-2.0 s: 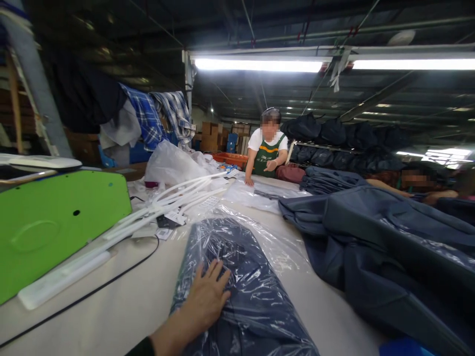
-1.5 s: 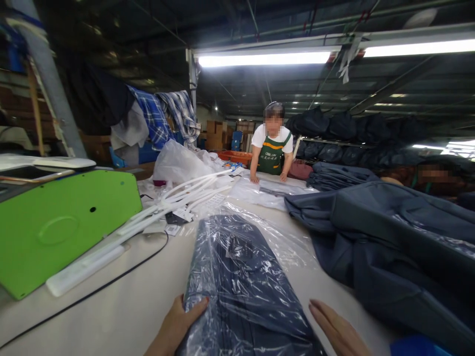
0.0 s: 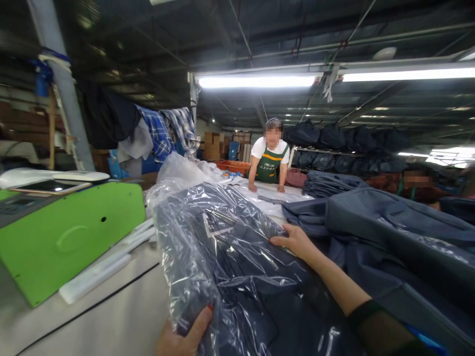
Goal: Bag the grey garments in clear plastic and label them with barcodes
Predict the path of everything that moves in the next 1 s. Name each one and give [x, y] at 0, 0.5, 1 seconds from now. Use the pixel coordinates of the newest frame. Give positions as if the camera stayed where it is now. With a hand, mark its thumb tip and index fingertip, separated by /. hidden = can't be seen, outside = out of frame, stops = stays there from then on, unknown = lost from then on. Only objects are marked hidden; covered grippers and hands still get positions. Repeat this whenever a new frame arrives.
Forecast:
grey garment in clear plastic bag: [249, 282] [236, 281] [239, 297]
right hand: [272, 238]/[275, 238] [258, 238]/[261, 235] [256, 266]/[252, 252]

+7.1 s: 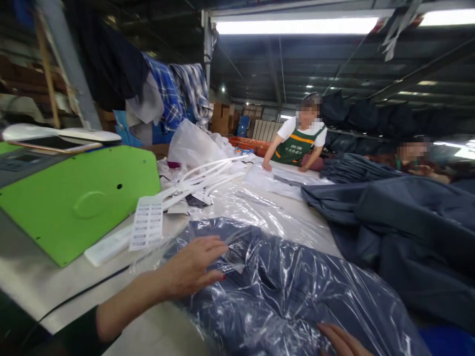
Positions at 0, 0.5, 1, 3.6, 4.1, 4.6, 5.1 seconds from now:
grey garment in clear plastic bag: [275, 295] [275, 293] [274, 295] [285, 289] [280, 283] [279, 283] [291, 286]
left hand: [221, 271]/[230, 250] [278, 330]/[275, 328] [286, 339]/[287, 340] [206, 259]/[205, 266] [204, 273]/[206, 273] [206, 274]/[208, 272] [207, 276]/[207, 277]

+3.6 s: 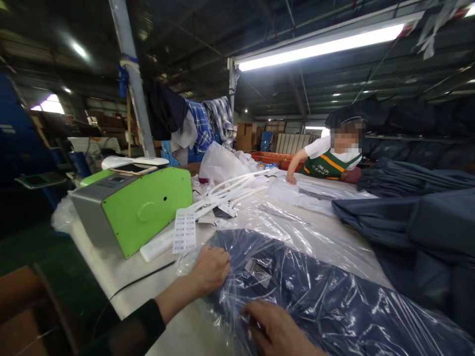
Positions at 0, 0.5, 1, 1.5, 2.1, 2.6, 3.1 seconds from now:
grey garment in clear plastic bag: [304, 302] [299, 294] [298, 294] [311, 299] [321, 309] [308, 328] [311, 336]
left hand: [228, 263]/[227, 270] [226, 276]/[228, 276] [228, 276]/[229, 275] [229, 277]/[229, 278] [224, 278]/[219, 278] unknown

